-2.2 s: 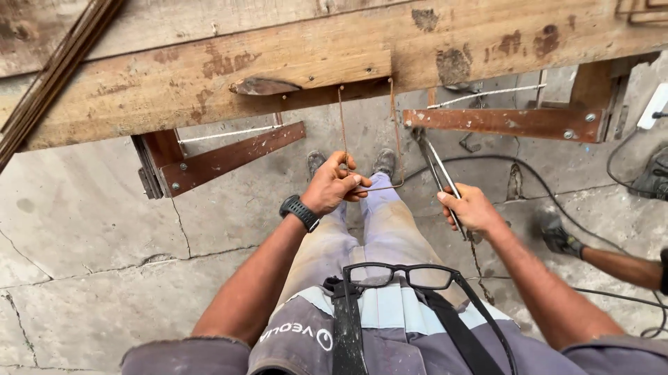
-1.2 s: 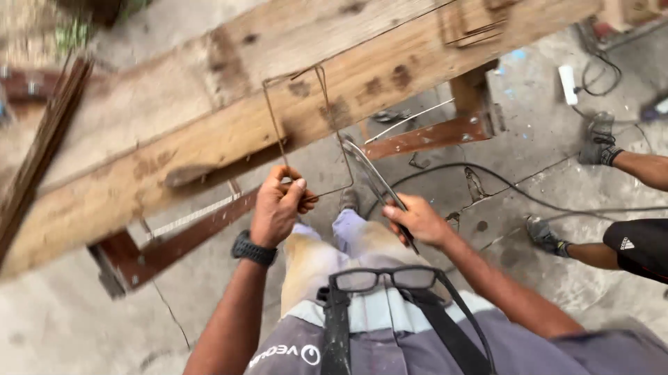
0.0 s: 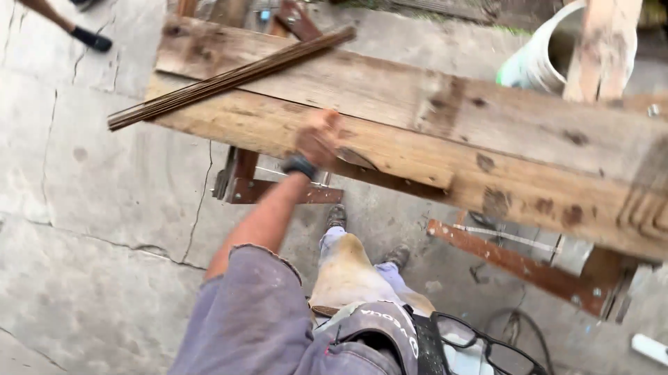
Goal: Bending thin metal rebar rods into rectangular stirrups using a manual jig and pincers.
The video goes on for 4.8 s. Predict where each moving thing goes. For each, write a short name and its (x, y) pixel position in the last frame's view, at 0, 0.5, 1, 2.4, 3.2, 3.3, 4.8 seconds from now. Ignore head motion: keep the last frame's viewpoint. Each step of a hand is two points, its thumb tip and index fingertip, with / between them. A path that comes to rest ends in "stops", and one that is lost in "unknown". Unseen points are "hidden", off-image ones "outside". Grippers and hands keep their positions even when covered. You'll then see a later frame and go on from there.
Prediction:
steel pincers: hidden hidden hidden (444, 317) (508, 237) (506, 235) (429, 218)
thin rebar rod: hidden hidden hidden (331, 150) (333, 150) (335, 153) (343, 157)
left hand: (333, 122)/(337, 120) (242, 74)/(242, 70) (254, 86)/(253, 73) (347, 156)/(337, 147) (342, 158)/(335, 128) (338, 159)/(328, 127) (340, 159)/(327, 127)

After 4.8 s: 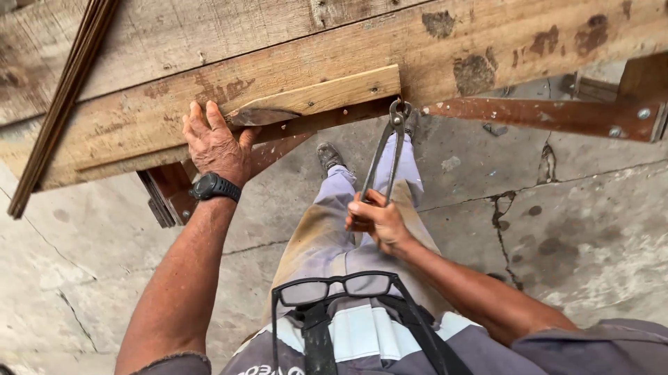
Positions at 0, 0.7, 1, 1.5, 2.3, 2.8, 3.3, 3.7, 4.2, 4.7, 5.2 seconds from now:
steel pincers: (387, 154) (410, 172) (429, 185) (372, 109) (473, 56) (510, 29) (511, 90) (487, 123) (476, 124) (423, 158) (377, 162)
thin rebar rod: (254, 129) (246, 128) (225, 125) (230, 110) (396, 115) (430, 99) (459, 88) (464, 87) (455, 93) (398, 101) (399, 103)
left hand: (252, 133)/(210, 105) (246, 137)/(226, 132) (217, 122)/(213, 129) (266, 142)/(285, 126) (257, 146)/(271, 143) (286, 131)/(299, 143) (289, 131)/(300, 143) (287, 135)/(302, 146) (287, 135)/(301, 148) (287, 130)/(303, 142) (283, 128)/(301, 141)
right hand: (350, 206)/(355, 202) (396, 206)/(390, 209) (427, 238)/(410, 196) (363, 182)/(364, 173) (502, 109)/(510, 112) (512, 84)/(520, 77) (534, 113)/(522, 124) (511, 132)/(491, 140) (495, 136)/(499, 155) (411, 210)/(414, 202) (343, 195)/(348, 191)

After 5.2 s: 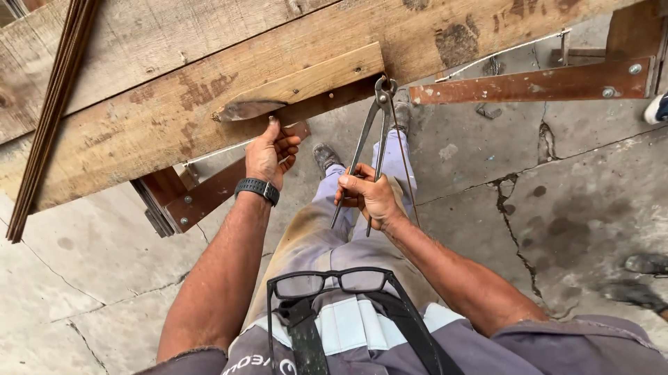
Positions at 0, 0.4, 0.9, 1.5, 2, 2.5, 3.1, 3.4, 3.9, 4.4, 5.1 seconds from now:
steel pincers: (371, 144) (365, 141) (431, 141) (452, 137) (431, 105) outside (409, 4) (419, 7) (442, 24) (469, 89) (461, 89)
thin rebar rod: (386, 83) (386, 81) (388, 83) (388, 83) (383, 99) (345, 16) (386, 72) (386, 73) (387, 73) (379, 77) (376, 80)
left hand: (274, 120)/(292, 133) (275, 118)/(293, 132) (276, 119)/(294, 131) (285, 130)/(291, 133) (278, 131)/(284, 133) (305, 157)/(293, 136) (324, 105)/(344, 125) (326, 106)/(345, 129) (326, 103)/(345, 121) stops
right hand: (339, 180)/(345, 177) (331, 176)/(337, 173) (416, 173)/(416, 173) (426, 169)/(428, 168) (435, 150)/(436, 148) (453, 61)/(456, 57) (434, 57)/(440, 47) (433, 55)/(438, 46) (465, 64)/(481, 67) (492, 95)/(471, 105) (504, 112)/(534, 118)

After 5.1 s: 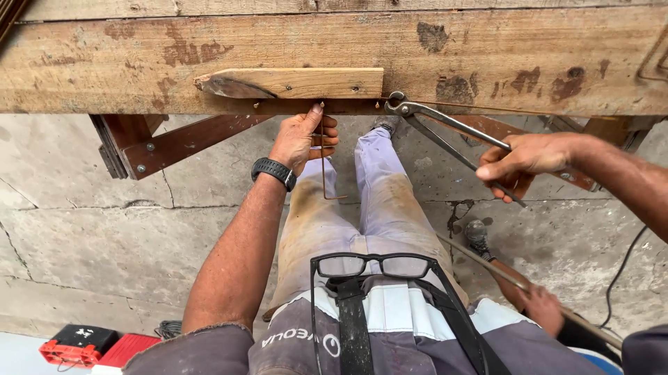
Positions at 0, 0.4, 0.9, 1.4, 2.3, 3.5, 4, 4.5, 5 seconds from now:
steel pincers: (449, 138) (392, 164) (355, 160) (353, 161) (360, 172) (427, 104) (422, 45) (436, 39) (481, 64)
thin rebar rod: (376, 99) (368, 100) (355, 123) (353, 128) (346, 138) (311, 125) (314, 123) (325, 121) (335, 120)
left hand: (320, 104)/(333, 124) (321, 102)/(335, 123) (324, 101)/(335, 128) (321, 103)/(335, 131) (320, 105)/(334, 134) (234, 126)/(237, 125) (246, 113)/(265, 142) (259, 111)/(276, 136) (258, 102)/(283, 126)
right hand: (476, 174)/(498, 188) (383, 225)/(390, 225) (314, 202)/(313, 201) (320, 197)/(316, 198) (335, 219)/(324, 202) (432, 191)/(444, 187) (414, 107)/(421, 103) (420, 97)/(432, 93) (471, 121)/(474, 131)

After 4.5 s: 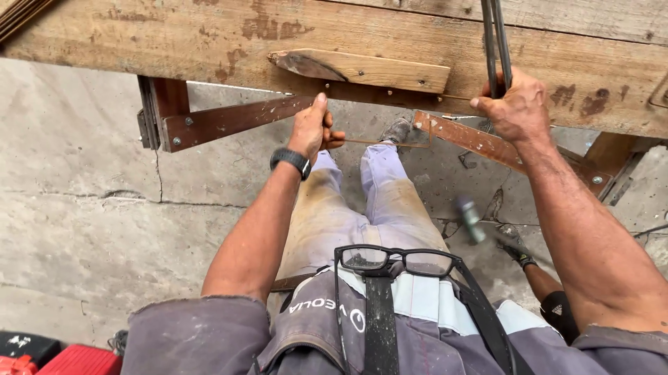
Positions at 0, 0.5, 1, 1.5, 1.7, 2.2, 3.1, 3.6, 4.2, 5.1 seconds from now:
steel pincers: (496, 47) (536, 70) (506, 143) (494, 137) (493, 135) (439, 158) (395, 145) (390, 145) (419, 173) (528, 97)
thin rebar rod: (381, 109) (388, 110) (385, 112) (381, 115) (379, 113) (378, 114) (379, 111) (375, 113) (378, 117) (410, 111)
left hand: (320, 92)/(330, 119) (318, 84)/(336, 111) (319, 83)/(339, 114) (319, 82)/(339, 112) (319, 84)/(337, 109) (319, 82)/(341, 110) (322, 78)/(345, 110) (321, 79)/(344, 110) (318, 80)/(339, 114) (307, 89)/(322, 103)
right hand: (471, 97)/(484, 94) (521, 119)/(520, 129) (535, 168)/(505, 163) (530, 157)/(503, 164) (518, 160)/(520, 180) (429, 213)/(430, 209) (352, 175)/(351, 172) (348, 171)/(348, 167) (392, 212)/(383, 187) (475, 153)/(477, 146)

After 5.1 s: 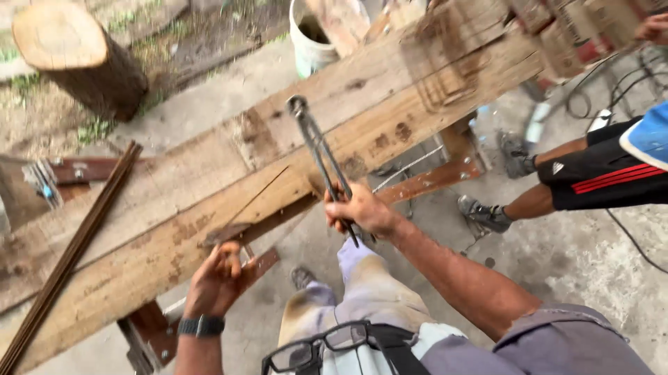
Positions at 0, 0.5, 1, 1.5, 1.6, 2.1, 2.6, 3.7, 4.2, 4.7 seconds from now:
steel pincers: (324, 165) (305, 185) (302, 155) (303, 152) (303, 153) (293, 145) (326, 145) (368, 188) (362, 206) (318, 242)
thin rebar rod: (282, 214) (305, 240) (323, 232) (320, 235) (322, 234) (317, 238) (306, 243) (317, 240) stops
left hand: (220, 246)/(236, 247) (282, 223)/(293, 226) (291, 216)/(299, 215) (285, 218)/(295, 222) (286, 218)/(297, 222) (288, 216)/(298, 222) (284, 213)/(296, 220) (281, 221)/(296, 230) (283, 218)/(298, 225) (284, 216)/(301, 230)
right hand: (326, 208)/(327, 203) (344, 212)/(343, 204) (338, 181)/(336, 176) (327, 183)/(327, 177) (330, 182)/(330, 177) (324, 182)/(327, 171) (354, 173)/(355, 168) (385, 186)/(383, 197) (385, 236)/(389, 232) (298, 272)/(304, 272)

